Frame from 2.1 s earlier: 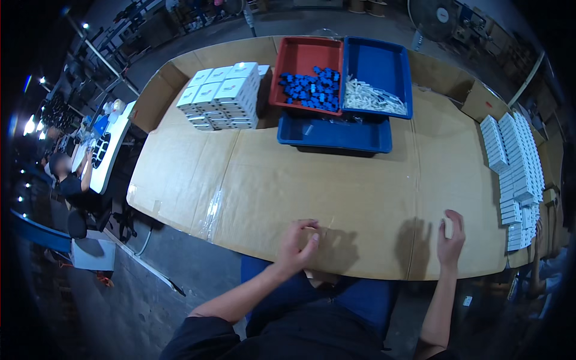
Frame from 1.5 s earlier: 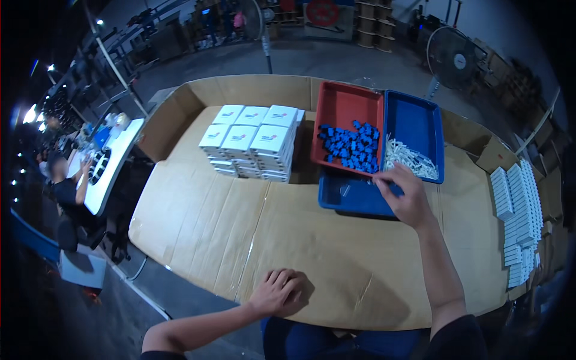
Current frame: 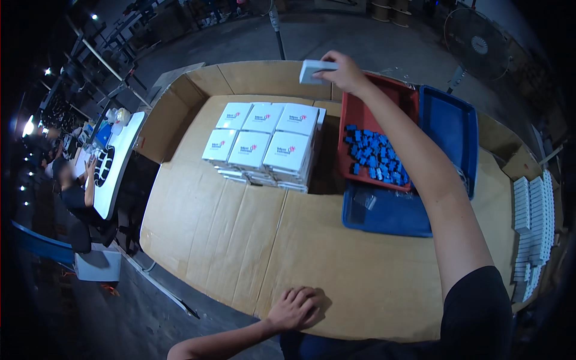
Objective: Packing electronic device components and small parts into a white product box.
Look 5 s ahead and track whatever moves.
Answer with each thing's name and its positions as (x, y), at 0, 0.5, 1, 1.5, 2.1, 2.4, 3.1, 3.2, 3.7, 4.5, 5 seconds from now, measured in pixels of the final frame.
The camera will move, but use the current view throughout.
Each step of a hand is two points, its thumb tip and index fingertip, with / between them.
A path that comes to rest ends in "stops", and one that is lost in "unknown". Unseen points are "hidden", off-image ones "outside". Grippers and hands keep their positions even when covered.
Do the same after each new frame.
white square box base: (315, 74) (421, 186) (426, 284) (410, 302) (396, 285) (395, 286) (391, 297) (389, 297) (395, 300) (397, 306) (388, 302)
white square box lid: (318, 67) (423, 191) (428, 289) (417, 304) (403, 288) (402, 290) (396, 301) (395, 301) (400, 304) (403, 307) (393, 305)
left hand: (317, 311)/(319, 298) (308, 304)/(311, 292) (377, 298)/(389, 286) (418, 320)/(419, 287) (402, 295)/(403, 276) (398, 295)/(404, 289) (395, 305)/(403, 298) (393, 303)/(402, 296) (399, 310)/(406, 298) (399, 315)/(405, 300) (398, 320)/(395, 293)
right hand: (315, 79)/(321, 66) (436, 205)/(447, 176) (442, 303)/(451, 280) (431, 313)/(441, 290) (426, 300)/(417, 284) (405, 319)/(415, 290) (394, 325)/(406, 300) (394, 324)/(405, 300) (402, 331)/(409, 304) (411, 342)/(410, 312) (394, 332)/(402, 314)

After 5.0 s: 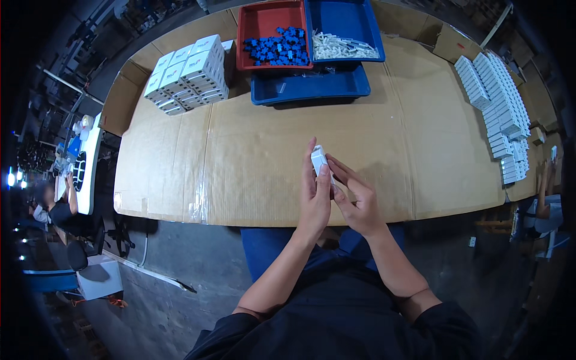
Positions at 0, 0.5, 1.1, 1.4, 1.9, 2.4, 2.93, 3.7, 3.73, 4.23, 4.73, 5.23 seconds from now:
white square box base: (320, 165) (315, 167) (327, 172) (330, 178) (319, 188) (321, 181) (324, 177) (339, 168) (334, 169) (310, 172) (307, 176) (308, 180)
white square box lid: (327, 166) (324, 165) (333, 170) (336, 177) (326, 187) (329, 179) (336, 178) (345, 166) (341, 166) (318, 170) (313, 172) (314, 176)
left hand: (325, 165)/(312, 141) (322, 177)/(306, 147) (342, 195)/(315, 149) (345, 202)/(319, 150) (320, 205)/(313, 163) (322, 201)/(312, 159) (315, 170)/(335, 164) (345, 184)/(331, 155) (345, 182)/(329, 153) (305, 166)/(317, 163) (304, 168)/(322, 178) (303, 172)/(321, 181)
right hand: (332, 188)/(331, 162) (335, 189)/(328, 165) (332, 183)/(327, 164) (332, 181)/(329, 164) (326, 195)/(322, 173) (333, 186)/(323, 170) (332, 209)/(337, 160) (375, 181)/(339, 153) (377, 178)/(337, 153) (330, 192)/(327, 168) (329, 189)/(324, 172) (330, 193)/(326, 175)

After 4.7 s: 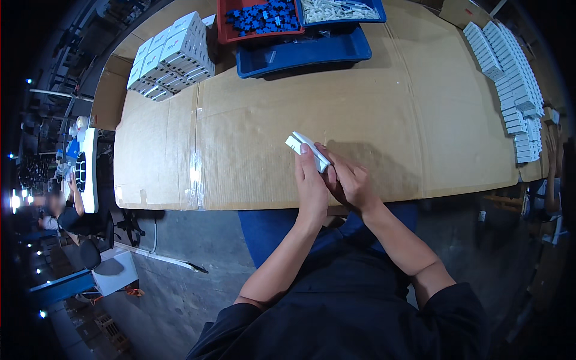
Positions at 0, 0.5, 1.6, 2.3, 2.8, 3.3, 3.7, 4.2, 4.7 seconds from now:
white square box base: (304, 153) (305, 158) (321, 150) (313, 158) (310, 162) (319, 166) (329, 163) (327, 165) (320, 170)
white square box lid: (311, 148) (312, 153) (330, 149) (321, 156) (319, 159) (329, 168) (337, 163) (334, 162) (328, 168)
left hand: (300, 145)/(322, 155) (299, 150)/(321, 158) (318, 147)/(314, 122) (315, 174)/(306, 125) (310, 177)/(304, 131) (319, 185)/(304, 124) (334, 182)/(325, 135) (349, 183)/(320, 136) (325, 182)/(314, 146)
right hand: (330, 167)/(324, 148) (331, 171)/(325, 151) (331, 167)/(332, 135) (325, 180)/(325, 145) (329, 183)/(326, 150) (341, 149)/(317, 154) (344, 146)/(329, 148) (335, 159)/(325, 148) (334, 168)/(320, 182)

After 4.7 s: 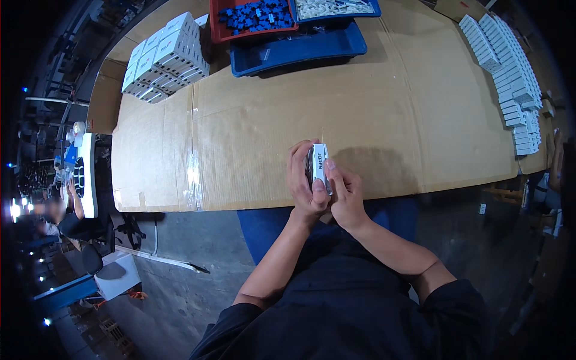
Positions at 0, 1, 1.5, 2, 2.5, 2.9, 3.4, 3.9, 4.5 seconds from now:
white square box base: (318, 167) (331, 160) (341, 147) (306, 149) (306, 150) (307, 153) (323, 154) (304, 153) (305, 157)
white square box lid: (326, 165) (340, 163) (349, 144) (314, 146) (313, 146) (314, 148) (330, 151) (311, 154) (315, 156)
left hand: (323, 179)/(311, 143) (319, 147)/(346, 147) (350, 164)/(324, 129) (298, 144)/(314, 138) (305, 142)/(321, 148) (302, 147)/(318, 149) (336, 177)/(299, 124) (296, 153)/(297, 129) (300, 170)/(295, 126)
right hand: (332, 164)/(318, 179) (327, 189)/(335, 134) (373, 154)/(341, 129) (329, 168)/(325, 140) (331, 162)/(325, 143) (332, 164)/(325, 146) (336, 146)/(321, 145) (315, 177)/(315, 146) (322, 180)/(321, 151)

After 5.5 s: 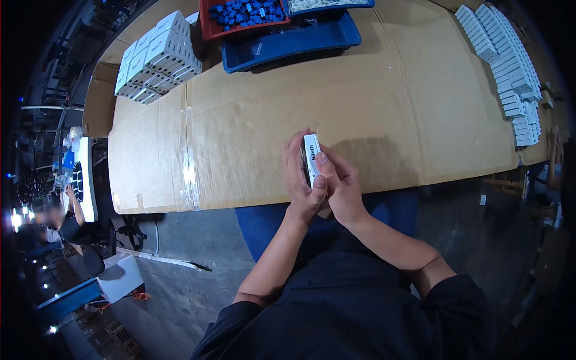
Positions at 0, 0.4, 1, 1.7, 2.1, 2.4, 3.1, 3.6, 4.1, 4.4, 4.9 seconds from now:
white square box base: (311, 157) (312, 163) (311, 153) (338, 142) (307, 148) (308, 144) (311, 146) (307, 146) (330, 149) (307, 145) (306, 157)
white square box lid: (318, 153) (321, 162) (324, 150) (344, 137) (317, 145) (315, 140) (318, 143) (316, 141) (336, 146) (314, 144) (316, 155)
left hand: (327, 176)/(303, 131) (308, 178)/(305, 140) (297, 144)/(316, 131) (345, 160)/(319, 125) (300, 142)/(307, 130) (309, 142)/(318, 135) (313, 142)/(323, 136) (316, 150)/(303, 125) (333, 166)/(302, 124) (310, 156)/(297, 122) (306, 177)/(295, 130)
right hand: (319, 158)/(310, 143) (327, 157)/(312, 172) (324, 181)/(325, 130) (363, 147)/(334, 121) (329, 169)/(323, 136) (331, 161)/(324, 139) (335, 162)/(329, 141) (343, 163)/(327, 136) (334, 152)/(332, 131) (321, 171)/(320, 135) (328, 182)/(322, 147)

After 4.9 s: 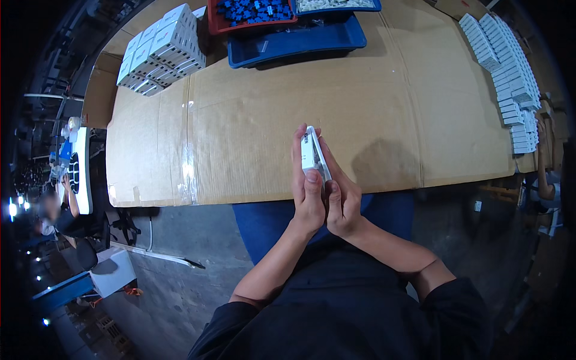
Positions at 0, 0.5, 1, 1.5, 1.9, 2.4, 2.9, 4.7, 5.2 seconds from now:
white square box base: (310, 154) (321, 154) (316, 163) (312, 148) (326, 172) (320, 163) (286, 146) (290, 123) (288, 123)
white square box lid: (320, 153) (328, 150) (324, 160) (323, 149) (336, 172) (340, 137) (350, 147) (340, 127) (340, 127)
small clear plastic bag: hidden hidden hidden hidden hidden hidden hidden (297, 34) (309, 32)
left hand: (310, 174)/(298, 127) (333, 175)/(307, 125) (316, 178)/(310, 135) (320, 166)/(295, 126) (304, 145)/(336, 142) (287, 143)/(326, 139) (281, 158)/(266, 134) (305, 155)/(297, 134) (297, 154)/(286, 132)
right hand: (331, 180)/(326, 145) (330, 149)/(320, 140) (324, 161)/(317, 143) (334, 154)/(322, 143) (322, 197)/(321, 143) (346, 167)/(334, 117) (350, 169)/(354, 155) (301, 37)/(299, 32) (320, 22)/(319, 28)

